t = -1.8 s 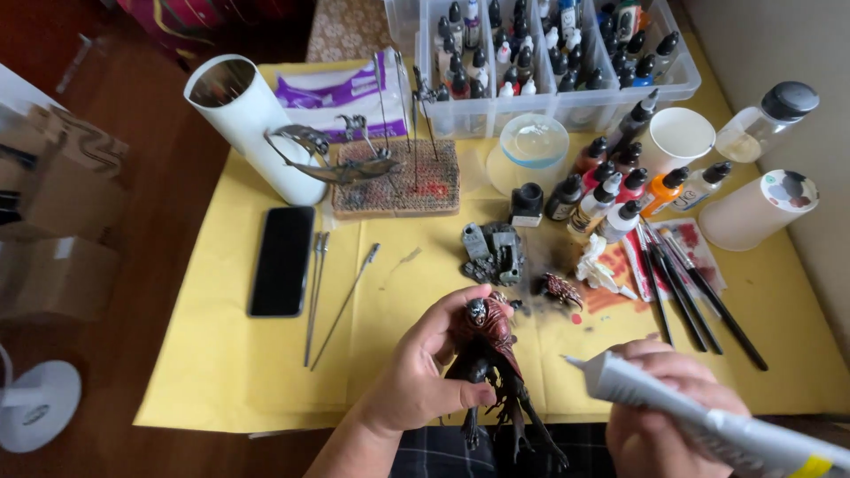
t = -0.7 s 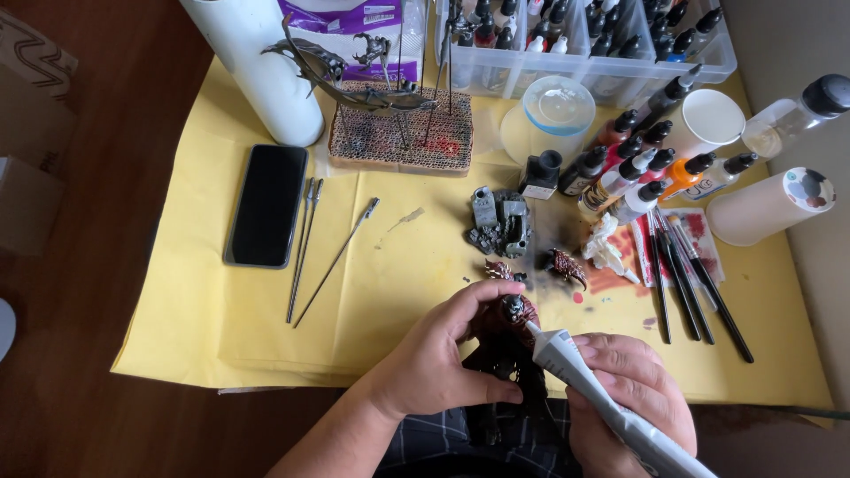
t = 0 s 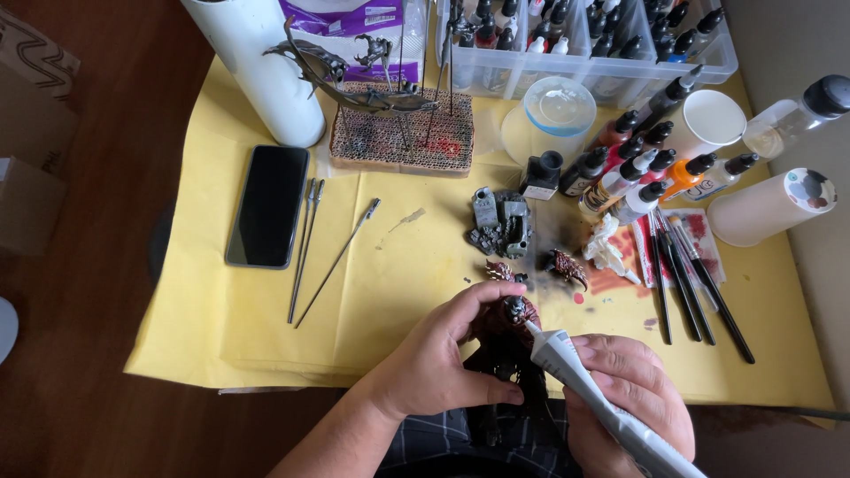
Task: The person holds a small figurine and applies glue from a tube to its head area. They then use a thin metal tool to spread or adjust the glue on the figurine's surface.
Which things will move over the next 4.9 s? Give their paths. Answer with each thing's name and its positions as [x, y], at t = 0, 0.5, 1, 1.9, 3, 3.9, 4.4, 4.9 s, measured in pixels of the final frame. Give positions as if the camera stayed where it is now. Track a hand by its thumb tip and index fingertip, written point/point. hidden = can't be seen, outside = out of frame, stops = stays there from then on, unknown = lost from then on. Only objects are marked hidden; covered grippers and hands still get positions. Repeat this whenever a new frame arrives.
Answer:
silver glue tube: [611, 412] [608, 412] [608, 413] [604, 415] [603, 418] [670, 402] [664, 391] [658, 378]
right hand: [574, 380]/[591, 378] [574, 385]/[591, 382] [573, 382]/[592, 384] [571, 388]/[592, 386] [571, 391]/[591, 394] [597, 376]/[606, 368] [601, 381]/[613, 359] [605, 373]/[614, 350]

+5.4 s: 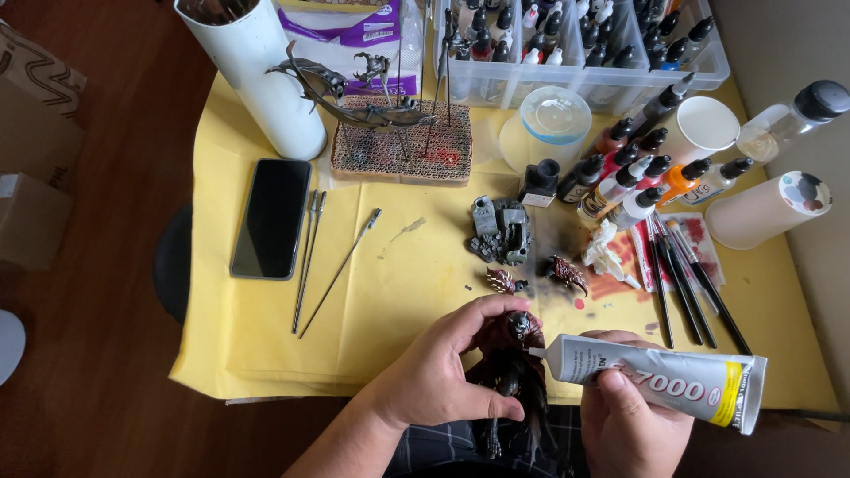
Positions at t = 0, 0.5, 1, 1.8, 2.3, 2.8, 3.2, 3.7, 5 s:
red and black figurine: [511, 366] [510, 366] [511, 367] [513, 370] [512, 370] [512, 370] [515, 370] [475, 366] [543, 409]
silver glue tube: [653, 377] [647, 372] [648, 373] [646, 366] [646, 365] [645, 367] [703, 388] [781, 382] [708, 436]
left hand: [521, 415]/[527, 304] [522, 416]/[527, 305] [523, 416]/[527, 304] [523, 420]/[529, 310] [522, 420]/[529, 310] [523, 420]/[529, 310] [524, 416]/[527, 308] [491, 415]/[476, 299] outside/[548, 340]
right hand: [606, 376]/[615, 350] [604, 376]/[610, 349] [611, 380]/[607, 353] [609, 368]/[615, 337] [609, 367]/[610, 340] [610, 372]/[613, 343] [704, 408]/[689, 372] [807, 402]/[791, 379] [659, 443]/[664, 408]

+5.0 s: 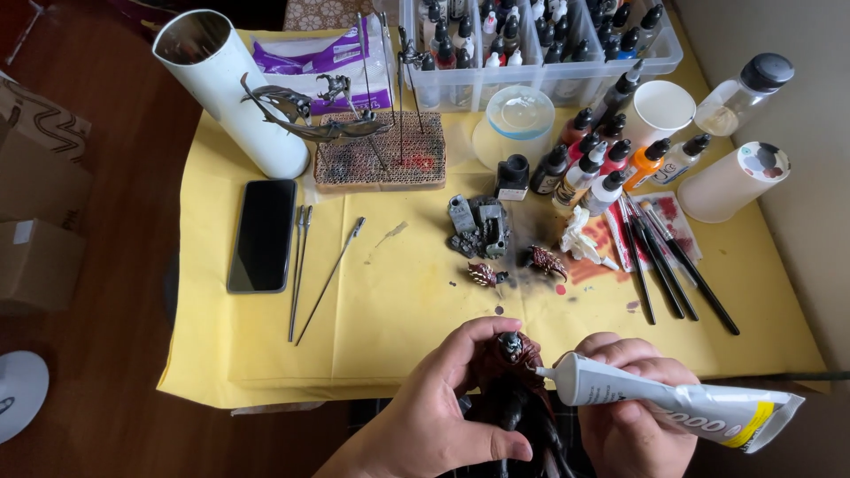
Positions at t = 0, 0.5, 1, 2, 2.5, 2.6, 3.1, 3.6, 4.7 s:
red and black figurine: [513, 388] [511, 385] [508, 383] [504, 384] [501, 386] [500, 386] stops
silver glue tube: [668, 400] [669, 387] [656, 386] [648, 385] [644, 387] [644, 387] [637, 382] [631, 373] [624, 360]
left hand: [529, 454]/[517, 325] [529, 446]/[515, 324] [526, 445]/[513, 323] [519, 447]/[511, 325] [516, 446]/[507, 326] [517, 447]/[508, 326] [518, 441]/[500, 323] [521, 429]/[494, 321] [517, 432]/[499, 325]
right hand: [624, 411]/[628, 378] [624, 396]/[631, 363] [610, 396]/[617, 362] [602, 394]/[610, 364] [600, 397]/[606, 365] [598, 397]/[609, 364] [599, 394]/[584, 383] [594, 385]/[590, 364] [598, 373]/[585, 352]

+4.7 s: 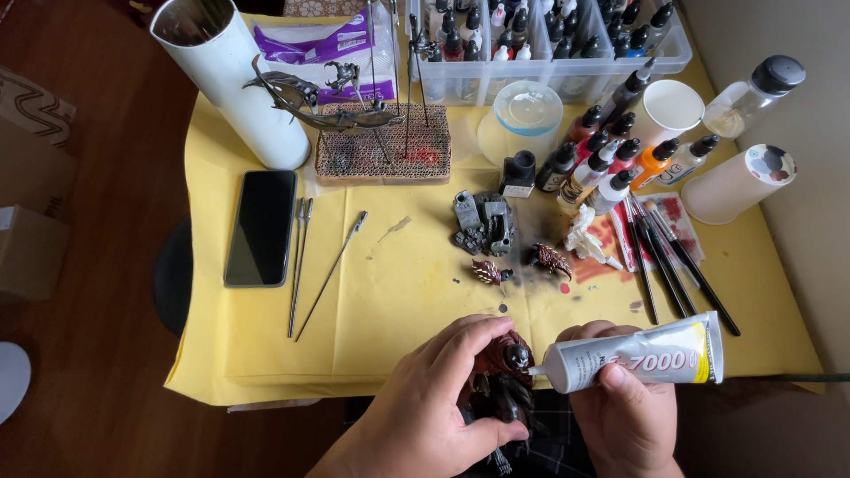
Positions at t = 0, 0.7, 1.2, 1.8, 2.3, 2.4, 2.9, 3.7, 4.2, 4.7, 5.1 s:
silver glue tube: [634, 358] [633, 359] [634, 358] [632, 359] [631, 360] [631, 360] [634, 361] [637, 365] [637, 366] [652, 381] [665, 381]
right hand: [607, 371]/[593, 350] [608, 371]/[594, 351] [610, 371]/[596, 350] [607, 371]/[594, 355] [606, 372]/[594, 349] [606, 371]/[594, 348] [607, 373]/[596, 348] [609, 377]/[597, 358] [608, 378]/[598, 358] [623, 397]/[613, 377] [640, 401]/[626, 374]

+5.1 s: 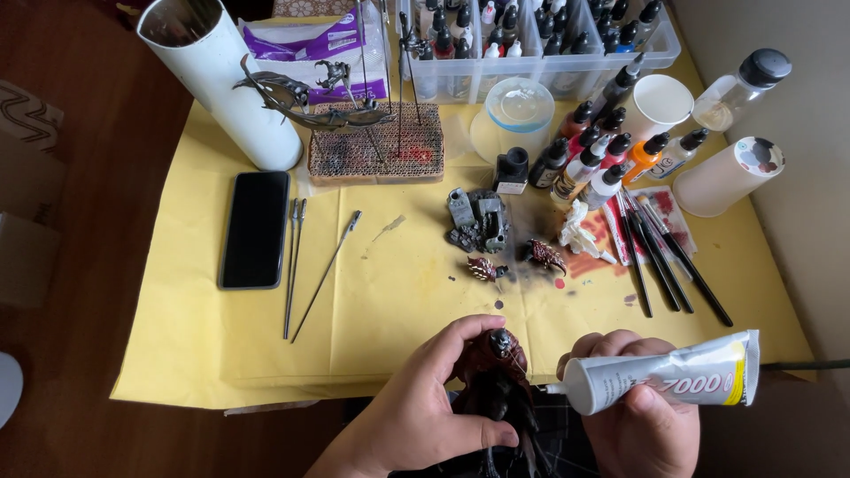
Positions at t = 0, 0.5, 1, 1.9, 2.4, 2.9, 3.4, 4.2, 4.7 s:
red and black figurine: [497, 384] [501, 386] [488, 372] [495, 382] [485, 382] [463, 339] [465, 343] [485, 348] [426, 390]
silver glue tube: [659, 376] [662, 375] [678, 381] [741, 392] [698, 371] [643, 337] [629, 293] [629, 280] [629, 280]
left hand: [520, 439]/[505, 323] [526, 444]/[510, 325] [514, 420]/[489, 309] [507, 438]/[493, 319] [496, 448]/[452, 330] [464, 382]/[440, 286] [468, 391]/[451, 290] [496, 395]/[464, 305] [431, 437]/[411, 333]
right hand: [635, 396]/[621, 369] [636, 391]/[628, 361] [672, 405]/[651, 375] [716, 412]/[702, 371] [652, 338]/[663, 330] [642, 321]/[639, 295] [667, 288]/[643, 270] [606, 360]/[599, 343] [582, 290]/[578, 287]

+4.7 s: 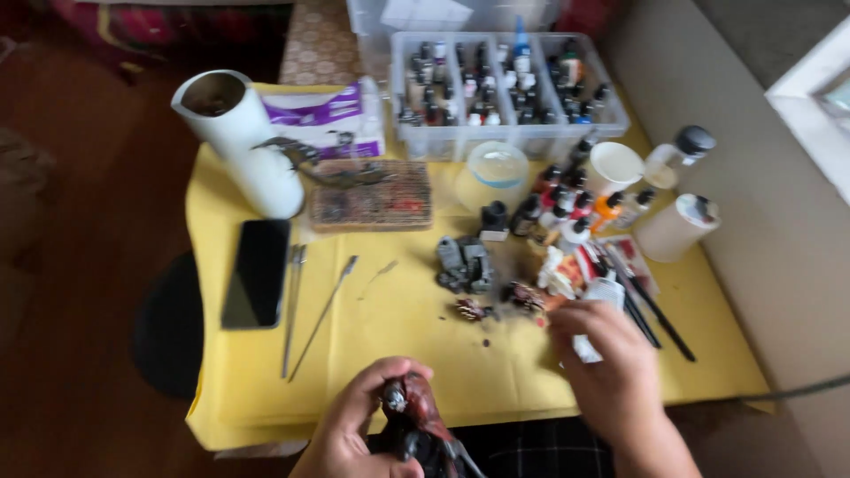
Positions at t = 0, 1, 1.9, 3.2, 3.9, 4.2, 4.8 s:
red and black figurine: [417, 422] [321, 476] [430, 355] stops
thin metal rod with clip: [324, 316] [335, 306] [563, 331] [539, 332] stops
left hand: [421, 469]/[403, 368] outside/[314, 400] [432, 393]/[425, 312] [439, 396]/[431, 315] stops
right hand: [554, 327]/[550, 324] [342, 306]/[335, 300] [560, 339]/[533, 339] [520, 338]/[501, 337] stops

